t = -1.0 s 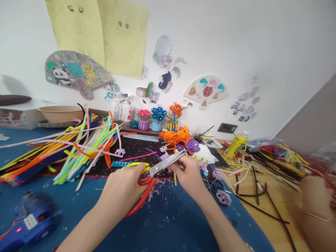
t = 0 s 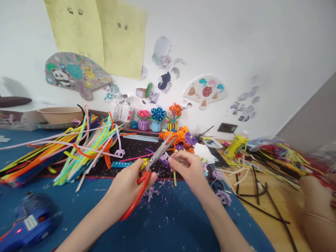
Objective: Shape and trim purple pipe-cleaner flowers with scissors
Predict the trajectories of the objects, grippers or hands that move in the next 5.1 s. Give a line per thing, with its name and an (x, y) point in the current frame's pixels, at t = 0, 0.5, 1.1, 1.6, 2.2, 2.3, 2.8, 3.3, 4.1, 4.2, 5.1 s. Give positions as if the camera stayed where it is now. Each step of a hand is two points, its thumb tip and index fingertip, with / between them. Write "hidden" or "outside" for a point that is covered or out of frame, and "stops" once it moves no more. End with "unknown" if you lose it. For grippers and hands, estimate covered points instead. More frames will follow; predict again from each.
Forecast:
red and yellow handled scissors: (149, 166) (152, 170) (152, 172) (151, 172) (148, 165) (147, 165) (147, 171) stops
purple pipe-cleaner flower: (190, 139) (195, 144) (192, 146) (190, 147) (194, 146) (197, 150) (194, 148) (193, 149) (191, 146) (191, 146) (193, 148)
left hand: (154, 172)/(145, 178) (153, 177)/(147, 173) (154, 179)/(143, 182) (153, 179)/(140, 186) (151, 176)/(142, 175) (152, 175)/(140, 179) (145, 177)/(135, 182) (147, 179)/(132, 183) (146, 178)/(135, 184) (147, 179)/(135, 183) (147, 180)/(135, 181)

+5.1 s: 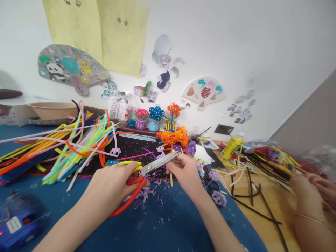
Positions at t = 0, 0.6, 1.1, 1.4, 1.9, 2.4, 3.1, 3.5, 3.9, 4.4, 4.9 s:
red and yellow handled scissors: (143, 171) (143, 171) (144, 171) (144, 171) (144, 171) (144, 172) (143, 173) (143, 173) (145, 171) (142, 164) (144, 166)
left hand: (142, 180)/(130, 180) (140, 177)/(132, 180) (144, 181)/(133, 178) (144, 181)/(131, 180) (143, 181)/(131, 180) (143, 183)/(132, 181) (143, 182)/(131, 180) (142, 182)/(131, 183) (144, 180)/(132, 183) (152, 168)/(146, 180) (143, 174)/(132, 175)

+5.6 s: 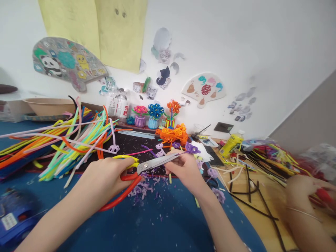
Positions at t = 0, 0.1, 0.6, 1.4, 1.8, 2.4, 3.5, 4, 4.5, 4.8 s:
red and yellow handled scissors: (140, 168) (139, 169) (140, 170) (137, 159) (139, 160) (139, 158) (146, 169) (142, 169) (140, 176) (141, 169)
purple pipe-cleaner flower: (192, 148) (192, 148) (191, 148) (187, 148) (180, 148) (184, 139) (184, 140) (180, 137) (181, 145) (184, 145)
left hand: (132, 175)/(129, 173) (133, 175)/(129, 175) (135, 177)/(126, 180) (150, 161)/(141, 181) (151, 167)/(143, 191) (147, 166)/(144, 168) (147, 176)/(135, 181) (146, 179)/(130, 187) (145, 188)/(127, 194) (137, 183)/(132, 181)
right hand: (165, 164)/(165, 164) (165, 165)/(165, 164) (165, 165)/(165, 164) (159, 165)/(162, 169) (154, 168)/(156, 172) (171, 150)/(166, 158) (175, 152)/(173, 157) (188, 142)/(184, 133) (184, 150)/(178, 140) (186, 148)/(183, 142)

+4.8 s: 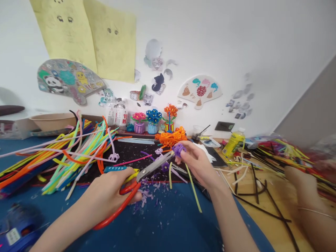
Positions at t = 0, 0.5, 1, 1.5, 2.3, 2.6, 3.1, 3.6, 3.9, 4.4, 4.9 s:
red and yellow handled scissors: (139, 176) (141, 172) (144, 175) (145, 174) (144, 175) (143, 175) (144, 177) (143, 172) (143, 174) (143, 175) (142, 169)
left hand: (135, 191)/(131, 189) (138, 182)/(132, 173) (138, 185)/(132, 181) (137, 184)/(131, 183) unknown
right hand: (181, 152)/(178, 146) (180, 148)/(183, 154) (181, 147)/(183, 155) (181, 147)/(180, 155) (183, 150)/(181, 144) (184, 155)/(183, 144) (184, 156)/(185, 148) (184, 154)/(186, 145) (182, 156)/(185, 146) stops

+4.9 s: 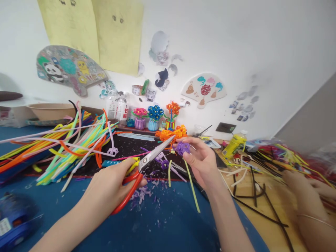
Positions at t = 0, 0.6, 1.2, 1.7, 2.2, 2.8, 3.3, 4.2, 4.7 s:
red and yellow handled scissors: (141, 165) (141, 164) (142, 164) (130, 160) (143, 165) (143, 167) (142, 166) (139, 158) (142, 158)
purple pipe-cleaner flower: (182, 148) (153, 171) (152, 174) (171, 155) (153, 169) (164, 159) (158, 168) (156, 163) (155, 165)
left hand: (141, 179)/(131, 179) (153, 176)/(147, 180) (153, 177)/(144, 182) (141, 167)/(125, 181) (156, 176)/(140, 188) (157, 178)/(140, 191) (155, 173)/(145, 188) (154, 172)/(145, 171) (156, 171)/(148, 170)
right hand: (183, 155)/(185, 144) (150, 184)/(151, 165) (150, 183)/(151, 167) (174, 156)/(170, 151) (155, 173)/(152, 163) (168, 158)/(165, 154) (162, 173)/(156, 161) (155, 170)/(153, 150) (153, 174)/(150, 154)

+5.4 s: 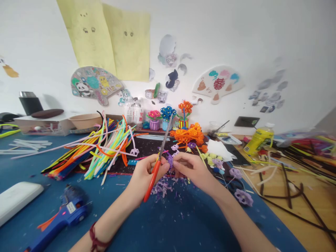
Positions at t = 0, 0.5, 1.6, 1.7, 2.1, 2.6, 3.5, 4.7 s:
red and yellow handled scissors: (159, 157) (157, 156) (158, 157) (158, 156) (145, 152) (151, 151) (165, 168) (162, 166)
purple pipe-cleaner flower: (171, 160) (170, 163) (168, 161) (169, 162) (159, 155) (169, 157) (199, 137) (203, 137)
left hand: (175, 169)/(166, 169) (170, 166)/(163, 169) (172, 166)/(163, 169) (172, 166)/(163, 169) (160, 154)/(153, 162) (162, 159)/(156, 163) (168, 176)/(158, 178) (165, 177)/(157, 177)
right hand: (173, 163)/(172, 168) (177, 160)/(177, 165) (170, 167)/(170, 171) (170, 167)/(171, 173) (179, 172)/(179, 177) (171, 179)/(173, 182) (186, 152)/(188, 158) (188, 149)/(188, 153)

